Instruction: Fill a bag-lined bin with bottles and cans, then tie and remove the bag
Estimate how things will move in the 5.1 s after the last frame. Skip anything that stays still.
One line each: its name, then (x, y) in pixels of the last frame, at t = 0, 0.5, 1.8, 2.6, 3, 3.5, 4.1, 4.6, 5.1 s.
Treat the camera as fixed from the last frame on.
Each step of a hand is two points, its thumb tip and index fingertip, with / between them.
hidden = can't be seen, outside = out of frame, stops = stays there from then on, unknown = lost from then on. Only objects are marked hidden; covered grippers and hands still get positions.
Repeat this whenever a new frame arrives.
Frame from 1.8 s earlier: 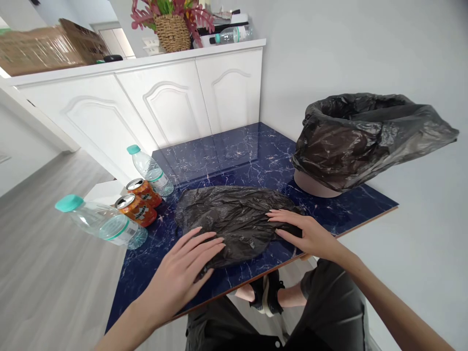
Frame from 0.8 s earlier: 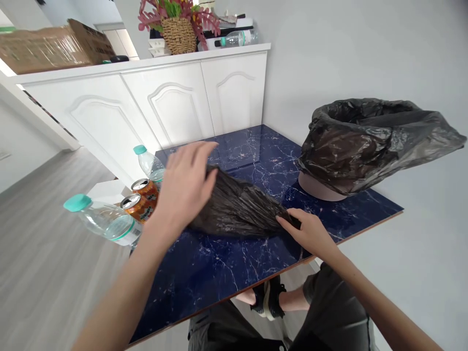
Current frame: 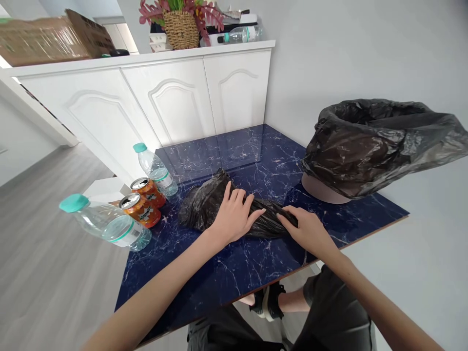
loose black plastic bag: (234, 210) (237, 215) (234, 220) (238, 220) (235, 219) (236, 220) (266, 218) (243, 222) (246, 221)
left hand: (264, 211)/(253, 195) (226, 212)/(214, 197) (221, 216)/(221, 199) (220, 217)/(218, 200) (220, 218)/(218, 201) (221, 219)/(219, 201) (225, 224)/(229, 204) (225, 225)/(234, 211) (201, 195)/(219, 201)
right hand: (279, 215)/(279, 216) (281, 212)/(280, 213) (260, 219)/(258, 201) (315, 218)/(327, 210) (299, 216)/(305, 204) (267, 223)/(275, 213) (314, 200)/(313, 198) (263, 207)/(260, 180) (228, 227)/(223, 200)

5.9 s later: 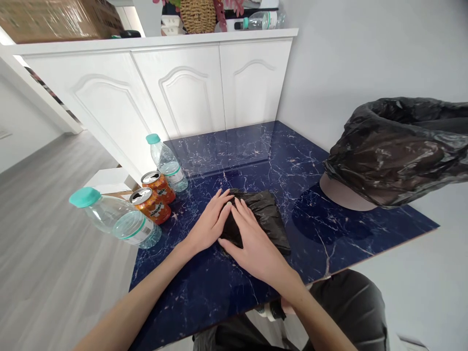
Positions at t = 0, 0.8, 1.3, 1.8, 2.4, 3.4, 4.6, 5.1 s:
loose black plastic bag: (260, 218) (254, 224) (264, 224) (276, 224) (264, 226) (266, 230) (275, 169) (265, 180)
left hand: (229, 206)/(235, 196) (237, 223)/(239, 202) (241, 224)/(250, 209) (257, 253)/(269, 241) (248, 236)/(255, 232) (249, 230)/(260, 209) (237, 213)/(237, 205) (239, 216)/(239, 209)
right hand: (221, 237)/(227, 199) (276, 224)/(276, 215) (290, 221)/(291, 223) (294, 227)/(293, 226) (266, 258)/(268, 259) (265, 287)/(259, 251) (270, 186)/(271, 178) (273, 178)/(262, 178)

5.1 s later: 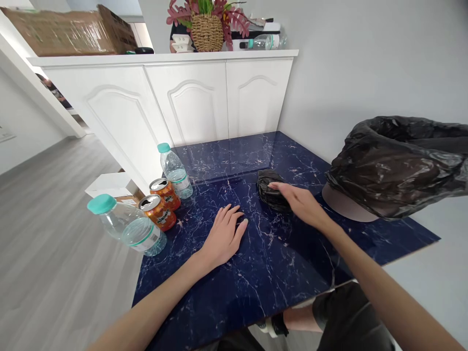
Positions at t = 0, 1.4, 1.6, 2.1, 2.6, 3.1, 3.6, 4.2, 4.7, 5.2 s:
loose black plastic bag: (273, 189) (297, 170) (309, 167) (311, 167) (321, 167) stops
right hand: (280, 187)/(268, 186) (285, 173)/(297, 169) (295, 169)/(311, 168) (285, 179)/(293, 170) (275, 216)/(278, 200) stops

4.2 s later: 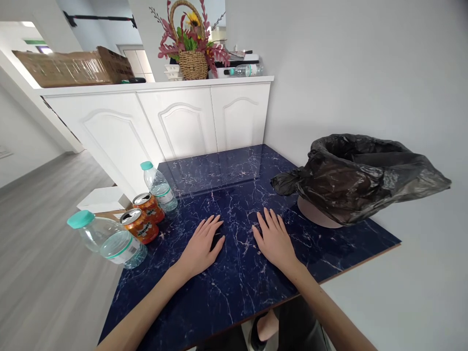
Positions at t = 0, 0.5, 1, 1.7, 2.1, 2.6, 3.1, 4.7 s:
bin lined with black bag: (348, 180) (348, 180) (348, 180) (348, 180) (348, 180) (345, 182) (328, 190) (246, 203)
left hand: (224, 239)/(225, 223) (225, 239)/(225, 223) (225, 240)/(226, 224) (224, 240)/(226, 224) (222, 242)/(226, 225) (221, 242)/(225, 225) (220, 243)/(224, 226) (205, 228)/(206, 217)
right hand: (254, 228)/(258, 213) (254, 228)/(258, 213) (255, 229)/(259, 213) (254, 229)/(258, 213) (262, 221)/(259, 203) (330, 166)/(336, 151) (316, 181)/(318, 179) (275, 184)/(262, 181)

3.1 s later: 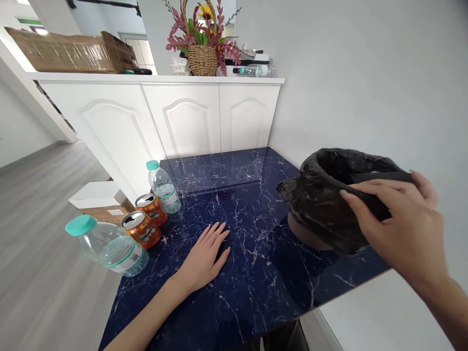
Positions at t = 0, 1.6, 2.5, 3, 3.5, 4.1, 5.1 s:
bin lined with black bag: (342, 200) (257, 209) (261, 208) stops
clear bottle with teal cap: (110, 247) (110, 247) (110, 247) (145, 210) (199, 154) (245, 179) hidden
left hand: (229, 251)/(233, 233) (214, 234)/(214, 222) (100, 226)/(74, 206) unknown
right hand: (348, 195)/(346, 191) (293, 192)/(276, 187) (292, 241)/(285, 233) (290, 243)/(284, 236) (291, 241)/(283, 235) (292, 241)/(282, 237) (288, 244)/(280, 240)

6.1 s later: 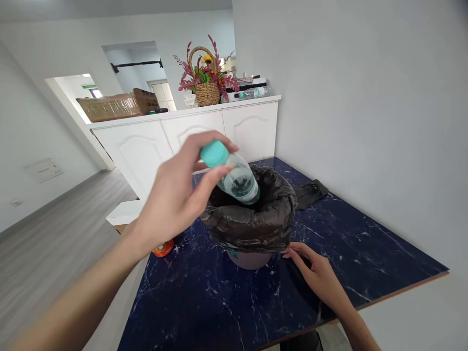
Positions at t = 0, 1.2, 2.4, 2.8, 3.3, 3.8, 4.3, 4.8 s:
clear bottle with teal cap: (233, 175) (248, 212) (248, 212) (248, 212) (248, 212) (248, 212) hidden hidden
orange soda can: (168, 221) (168, 221) (173, 224) (169, 175) (250, 198) stops
orange soda can: (162, 249) (162, 249) (162, 249) (162, 249) (162, 249) (164, 238) (164, 191) (232, 192)
left hand: (230, 167)/(233, 147) (225, 170)/(235, 169) (177, 218)/(170, 208) (173, 180)/(149, 158) (227, 198)/(219, 158) (176, 229)/(167, 217) (167, 200)/(146, 172) (237, 202)/(239, 165)

